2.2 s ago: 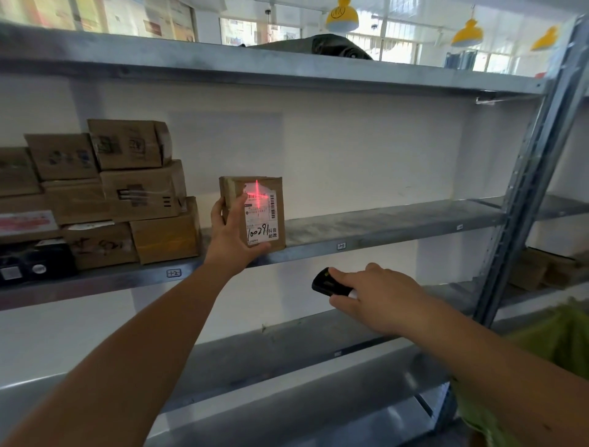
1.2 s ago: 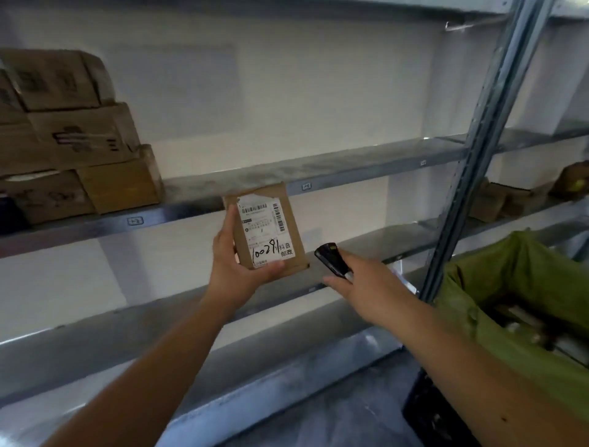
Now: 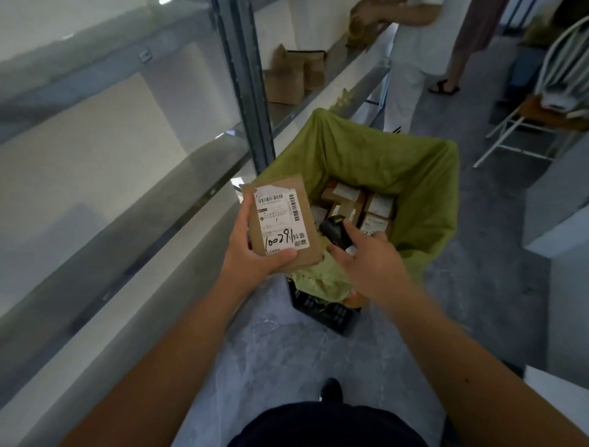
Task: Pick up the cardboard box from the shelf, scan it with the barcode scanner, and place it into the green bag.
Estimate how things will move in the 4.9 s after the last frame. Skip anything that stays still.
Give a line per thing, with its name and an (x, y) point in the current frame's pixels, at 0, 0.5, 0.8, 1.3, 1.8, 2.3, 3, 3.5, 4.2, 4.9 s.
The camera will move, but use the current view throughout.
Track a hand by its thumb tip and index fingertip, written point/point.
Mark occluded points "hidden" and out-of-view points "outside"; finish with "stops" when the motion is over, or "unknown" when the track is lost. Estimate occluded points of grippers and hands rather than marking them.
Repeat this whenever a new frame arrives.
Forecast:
black handheld barcode scanner: (338, 234) (357, 204) (356, 199) (357, 202) (356, 206) (360, 209) (356, 210) (354, 210) (355, 200) (340, 199)
cardboard box labelled 100291: (282, 224) (316, 184) (324, 184) (324, 197) (324, 198) (321, 204) stops
left hand: (291, 256)/(254, 200) (322, 201)/(301, 154) (324, 197)/(318, 158) (326, 210)/(324, 177) (323, 212)/(322, 182) (325, 221)/(323, 187) (306, 224)/(323, 190) (313, 228)/(328, 199) (325, 209)/(324, 185) (315, 219)/(290, 193)
right hand: (330, 243)/(348, 215) (351, 207)/(366, 195) (350, 199)/(367, 192) (349, 201)/(369, 200) (349, 206)/(366, 206) (353, 208)/(370, 208) (350, 209)/(368, 209) (348, 212)/(367, 206) (350, 201)/(366, 195) (340, 202)/(343, 191)

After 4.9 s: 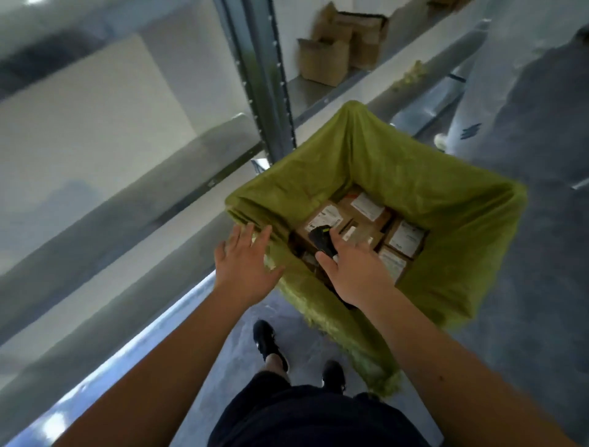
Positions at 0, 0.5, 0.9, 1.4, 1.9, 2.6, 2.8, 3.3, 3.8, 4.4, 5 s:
black handheld barcode scanner: (323, 241) (177, 295) outside outside hidden hidden hidden hidden hidden hidden hidden
left hand: (286, 261)/(266, 221) (144, 346)/(78, 321) outside unknown
right hand: (319, 250)/(333, 228) (177, 310)/(179, 269) outside unknown

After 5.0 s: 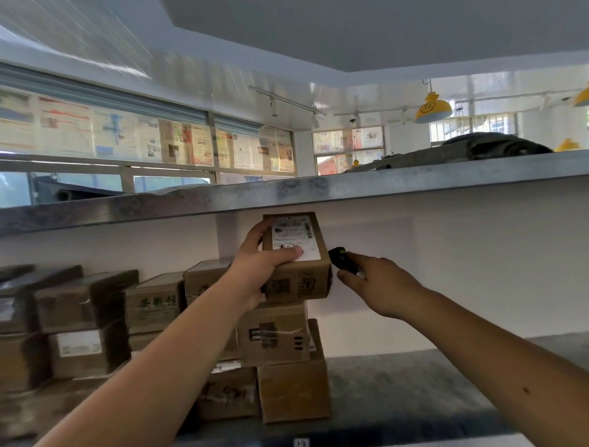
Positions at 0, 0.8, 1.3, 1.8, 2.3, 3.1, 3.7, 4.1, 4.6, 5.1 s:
black handheld barcode scanner: (344, 261) (443, 297) outside outside outside outside outside outside hidden hidden
cardboard box with handwritten Chinese label: (295, 255) (378, 274) (517, 409) outside outside outside outside outside hidden hidden
left hand: (303, 254)/(280, 219) (404, 293)/(362, 218) outside/(462, 335) outside outside outside outside outside unknown
right hand: (339, 268)/(340, 249) (441, 311)/(436, 276) outside/(586, 386) outside outside unknown

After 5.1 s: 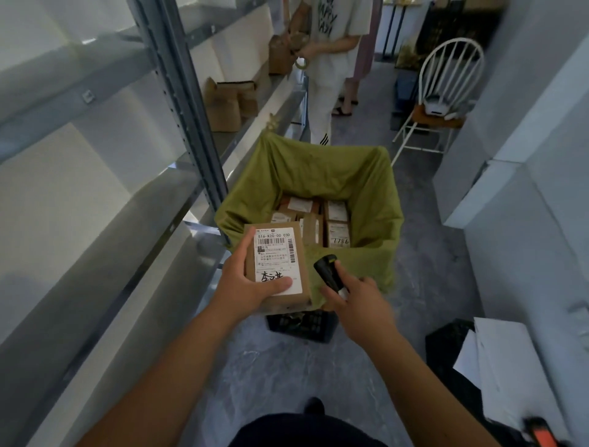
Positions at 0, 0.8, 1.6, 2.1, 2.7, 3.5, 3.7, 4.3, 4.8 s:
black handheld barcode scanner: (330, 275) (334, 198) (365, 204) (358, 207) (338, 199) (239, 234) (181, 279) hidden hidden
cardboard box with handwritten Chinese label: (278, 265) (290, 190) (339, 206) (339, 205) (343, 205) (343, 205) (343, 205) hidden hidden
left hand: (290, 285)/(258, 229) (296, 189)/(273, 169) (338, 202)/(327, 190) (332, 200)/(322, 194) (308, 209)/(300, 187) (214, 267)/(159, 247) (151, 342)/(62, 332) unknown
right hand: (324, 284)/(338, 256) (330, 200)/(342, 189) (358, 201)/(375, 201) (352, 205)/(369, 204) (334, 200)/(343, 193) (244, 241)/(231, 220) (183, 293)/(163, 260) unknown

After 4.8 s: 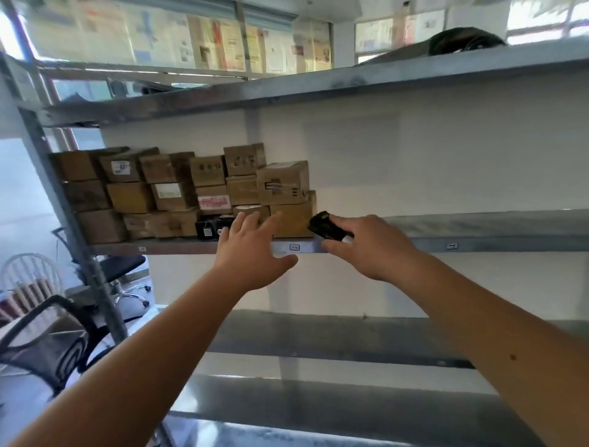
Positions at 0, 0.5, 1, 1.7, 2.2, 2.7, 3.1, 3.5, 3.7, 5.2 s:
black handheld barcode scanner: (328, 228) (315, 181) (316, 176) (332, 178) (332, 179) (334, 187) (331, 196) (338, 226) (339, 238) outside
cardboard box labelled 040563: (283, 182) (283, 182) (285, 189) (303, 190) (303, 175) (308, 173) (314, 171) (319, 179) (321, 181) (401, 389)
left hand: (298, 253)/(279, 207) (295, 183)/(280, 152) (282, 158)/(271, 158) (305, 160)/(295, 161) (300, 171)/(276, 143) (304, 184)/(283, 147) (308, 194)/(290, 147) (311, 206)/(296, 158) (314, 207)/(296, 160) (391, 421)/(388, 349)
right hand: (322, 238)/(327, 211) (310, 187)/(315, 171) (313, 182)/(318, 166) (326, 183)/(334, 168) (326, 184)/(334, 168) (327, 191)/(334, 180) (324, 197)/(329, 187) (330, 229)/(336, 217) (332, 244)/(336, 228) (430, 446)/(452, 435)

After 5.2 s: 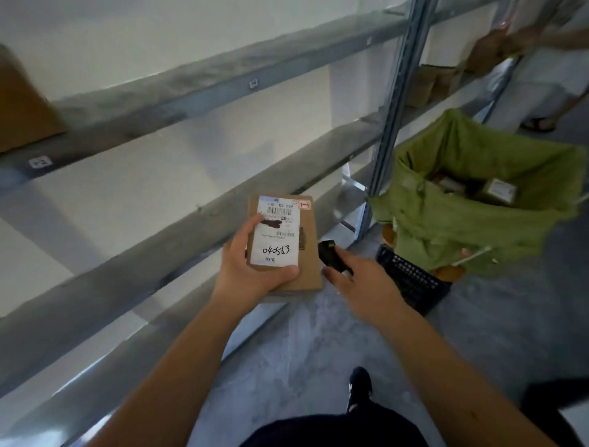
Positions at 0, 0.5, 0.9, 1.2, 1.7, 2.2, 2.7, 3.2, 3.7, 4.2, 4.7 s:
black handheld barcode scanner: (334, 258) (438, 230) (500, 198) (517, 183) (510, 165) (517, 181) (507, 185) (508, 186) (509, 180) (492, 171) (439, 161)
cardboard box labelled 040563: (284, 243) (407, 206) (474, 170) (483, 159) (472, 156) (471, 177) stops
left hand: (300, 272)/(265, 216) (419, 223)/(394, 178) (484, 181)/(465, 142) (492, 166)/(472, 136) (482, 153)/(468, 138) (478, 177)/(469, 166) (478, 183)/(469, 167) (478, 180)/(467, 168) (477, 178)/(470, 162) (461, 172)/(449, 154) (419, 176)/(396, 157)
right hand: (325, 265)/(330, 247) (433, 233)/(436, 223) (491, 198)/(503, 189) (513, 181)/(526, 176) (505, 161)/(521, 166) (512, 176)/(528, 185) (502, 179)/(517, 189) (501, 181)/(519, 188) (502, 178)/(519, 177) (493, 170)/(493, 165) (444, 167)/(433, 151)

